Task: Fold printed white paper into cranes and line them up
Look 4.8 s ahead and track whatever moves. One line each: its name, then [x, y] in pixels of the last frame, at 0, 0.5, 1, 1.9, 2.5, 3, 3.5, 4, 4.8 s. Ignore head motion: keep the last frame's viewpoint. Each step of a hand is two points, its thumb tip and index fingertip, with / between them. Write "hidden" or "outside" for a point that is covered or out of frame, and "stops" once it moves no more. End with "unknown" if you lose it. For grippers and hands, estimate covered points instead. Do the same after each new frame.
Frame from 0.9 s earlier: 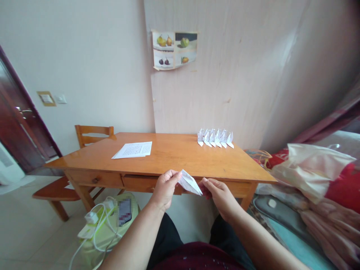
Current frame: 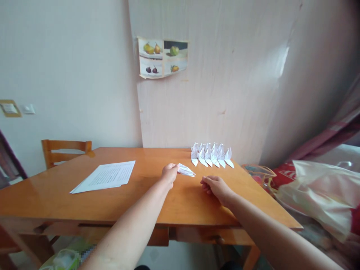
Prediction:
printed white paper crane: [186, 170] [187, 169] [188, 169] [192, 164] [193, 171] [192, 171] [190, 169] [191, 170] [191, 173]
left hand: [179, 163]/[179, 163] [182, 163]/[181, 168] [185, 164]/[184, 168] [189, 170]/[186, 171] [191, 170]/[190, 172] [191, 170]/[187, 173] [189, 169]/[186, 172] [189, 166]/[187, 172] [192, 177]/[189, 171]
right hand: [202, 178]/[203, 185] [198, 160]/[193, 169] [191, 170]/[195, 176] [194, 166]/[195, 173] [195, 171]/[198, 175] [194, 169]/[198, 174] [196, 166]/[198, 170] [195, 170]/[198, 171] [197, 179]/[194, 179]

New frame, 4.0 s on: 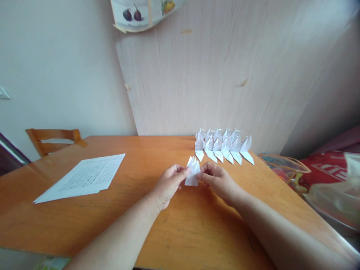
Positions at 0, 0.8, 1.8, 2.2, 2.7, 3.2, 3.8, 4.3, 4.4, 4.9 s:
printed white paper crane: [192, 173] [193, 177] [196, 191] [196, 192] [196, 193] [196, 193] [196, 192] [194, 196] stops
left hand: [189, 169]/[188, 174] [193, 183]/[190, 173] [193, 194]/[197, 180] [196, 193]/[196, 179] [196, 194]/[196, 180] [194, 194]/[197, 180] [183, 184]/[185, 170] [193, 183]/[194, 181] [193, 182]/[194, 181] [194, 181]/[193, 178]
right hand: [198, 174]/[203, 176] [201, 186]/[197, 187] [203, 190]/[199, 184] [202, 194]/[199, 188] [202, 195]/[198, 187] [203, 193]/[198, 188] [202, 193]/[203, 188] [200, 190]/[202, 190] [199, 191]/[201, 191] [198, 187]/[201, 187]

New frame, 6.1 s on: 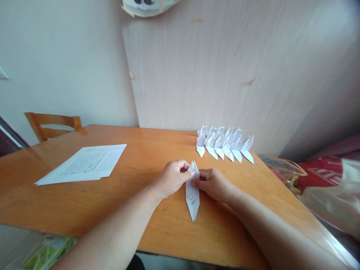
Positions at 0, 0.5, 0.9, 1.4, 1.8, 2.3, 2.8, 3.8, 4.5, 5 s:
left hand: [194, 174]/[192, 175] [195, 169]/[193, 170] [192, 163]/[191, 163] [198, 177]/[195, 175] [198, 176]/[196, 176] [200, 171]/[195, 176] [198, 175]/[193, 174] [202, 173]/[199, 179] stops
right hand: [194, 183]/[194, 186] [194, 184]/[196, 187] [194, 184]/[196, 187] [194, 183]/[196, 187] [201, 184]/[201, 185] [201, 165]/[201, 168] [195, 174]/[198, 178] [200, 171]/[199, 169] [202, 172]/[197, 168] [204, 174]/[200, 174]

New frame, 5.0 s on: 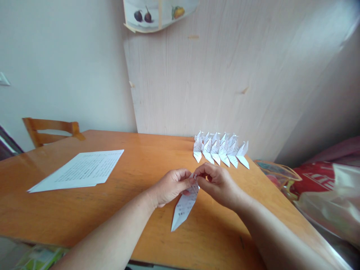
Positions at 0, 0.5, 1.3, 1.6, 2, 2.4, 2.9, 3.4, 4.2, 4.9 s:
printed white paper crane: [186, 202] [186, 202] [186, 203] [185, 202] [185, 196] [185, 193] [185, 190] [184, 190] [179, 196] [179, 197]
left hand: [199, 180]/[195, 185] [198, 181]/[195, 185] [198, 180]/[196, 186] [197, 178]/[194, 185] [195, 174]/[194, 179] [189, 168]/[191, 172] [187, 166]/[190, 169] [190, 169]/[192, 171] [191, 172]/[194, 175] [193, 173]/[195, 176]
right hand: [200, 180]/[196, 180] [200, 180]/[197, 180] [201, 180]/[200, 183] [201, 178]/[199, 181] [200, 178]/[192, 177] [197, 179]/[187, 169] [195, 180]/[186, 167] [196, 174]/[192, 174] [193, 173]/[195, 176] [196, 170]/[197, 177]

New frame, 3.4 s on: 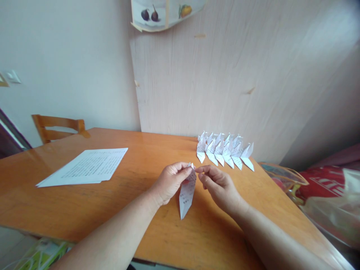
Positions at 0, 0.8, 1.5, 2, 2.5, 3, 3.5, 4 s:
printed white paper crane: [187, 191] [183, 196] [182, 197] [183, 195] [185, 196] [185, 197] [185, 196] [187, 194]
left hand: [194, 169]/[196, 171] [195, 173]/[197, 175] [198, 173]/[199, 177] [197, 172]/[198, 175] [197, 173]/[199, 180] [199, 174]/[199, 181] stops

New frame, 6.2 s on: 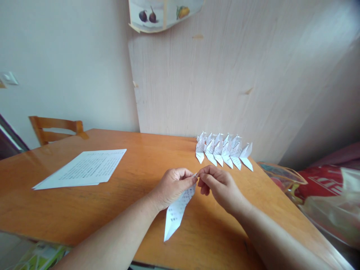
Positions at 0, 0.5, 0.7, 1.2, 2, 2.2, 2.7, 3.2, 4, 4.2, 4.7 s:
printed white paper crane: [178, 208] [178, 207] [181, 205] [185, 204] [185, 207] [185, 206] [186, 205] [185, 205] [184, 200] [184, 199] [183, 196]
left hand: [200, 177]/[193, 185] [200, 177]/[194, 186] [200, 176]/[196, 186] [198, 178]/[199, 185] [196, 179]/[196, 187] [195, 178]/[196, 187] [195, 177]/[198, 186] [196, 179]/[197, 185] [194, 174]/[193, 179] [193, 172]/[193, 178] [193, 171]/[189, 170]

